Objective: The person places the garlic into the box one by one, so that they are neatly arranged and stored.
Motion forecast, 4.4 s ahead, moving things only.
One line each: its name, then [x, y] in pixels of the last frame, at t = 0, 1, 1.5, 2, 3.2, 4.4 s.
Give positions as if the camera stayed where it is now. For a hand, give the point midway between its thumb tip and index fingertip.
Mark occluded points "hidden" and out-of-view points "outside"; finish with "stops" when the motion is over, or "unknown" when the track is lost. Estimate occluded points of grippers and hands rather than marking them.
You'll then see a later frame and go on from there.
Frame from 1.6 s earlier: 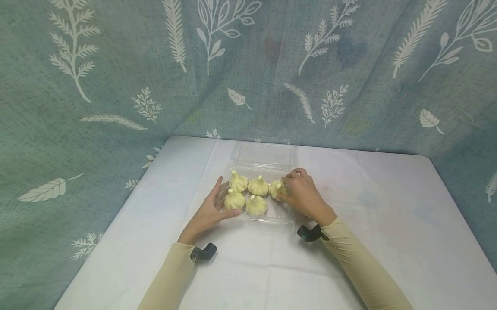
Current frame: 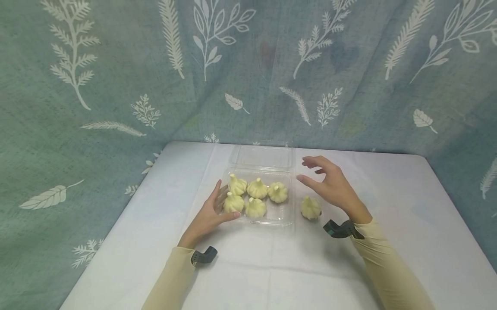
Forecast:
garlic bulb: [311, 208] [311, 208] [311, 208] [311, 207] [311, 207] [311, 198]
right hand: [290, 168] [308, 186] [308, 199] [306, 205] [305, 208] [306, 200]

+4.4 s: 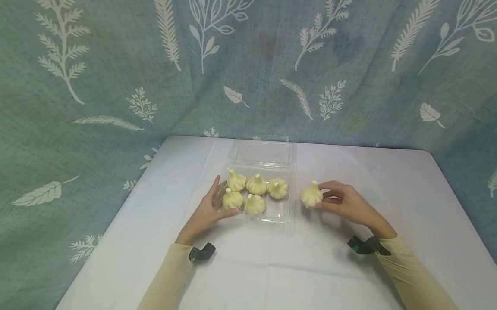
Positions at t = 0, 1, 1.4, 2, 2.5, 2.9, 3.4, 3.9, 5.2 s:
garlic bulb: [311, 195] [300, 193] [293, 193] [287, 194] [283, 194] [280, 195] [278, 198] [276, 200] [273, 203]
right hand: [306, 198] [295, 195] [288, 196] [283, 197] [278, 197] [276, 197] [274, 198] [271, 201] [266, 205]

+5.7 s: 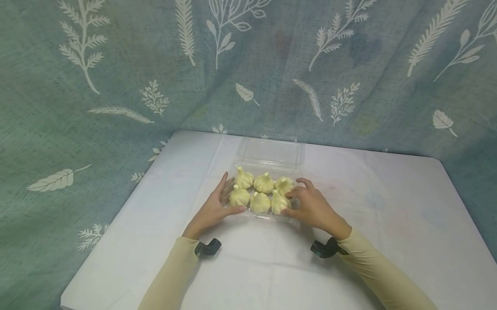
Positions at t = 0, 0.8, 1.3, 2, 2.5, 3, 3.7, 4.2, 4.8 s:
left hand: [226, 188] [226, 188] [226, 188] [213, 162] [217, 144] [220, 145] [226, 152] [232, 152] [231, 151]
right hand: [274, 205] [277, 202] [285, 188] [304, 157] [311, 141] [309, 147] [296, 158] stops

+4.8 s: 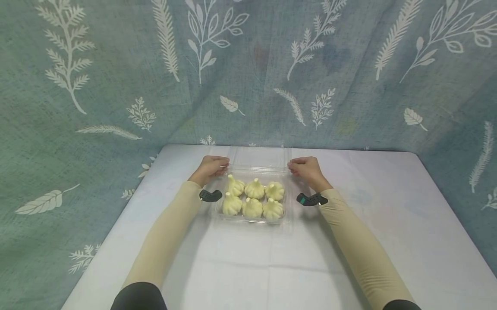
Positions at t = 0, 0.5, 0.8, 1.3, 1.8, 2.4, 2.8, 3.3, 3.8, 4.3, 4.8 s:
left hand: [220, 160] [218, 159] [218, 158] [217, 157] [216, 154] [214, 151] [212, 151] [210, 152] [209, 158] [208, 162] [205, 163]
right hand: [280, 163] [280, 161] [280, 161] [280, 160] [280, 161] [280, 162] [281, 163] [280, 167] [280, 171] [280, 175] [282, 176]

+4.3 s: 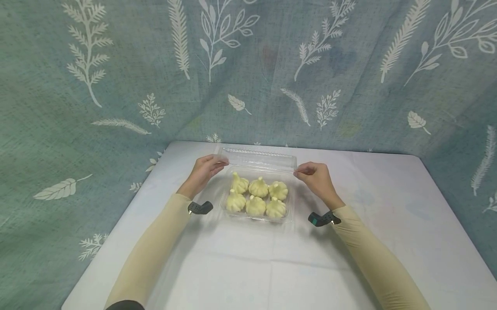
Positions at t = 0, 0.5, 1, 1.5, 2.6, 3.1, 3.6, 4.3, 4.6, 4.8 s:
clear plastic box with hinged lid: [258, 185] [257, 189] [257, 190] [257, 190] [258, 192] stops
left hand: [215, 158] [212, 160] [213, 166] [213, 170] [213, 183] [209, 191] [208, 199] [208, 213] stops
right hand: [285, 173] [287, 174] [288, 174] [287, 178] [286, 191] [285, 200] [283, 206] [282, 222] stops

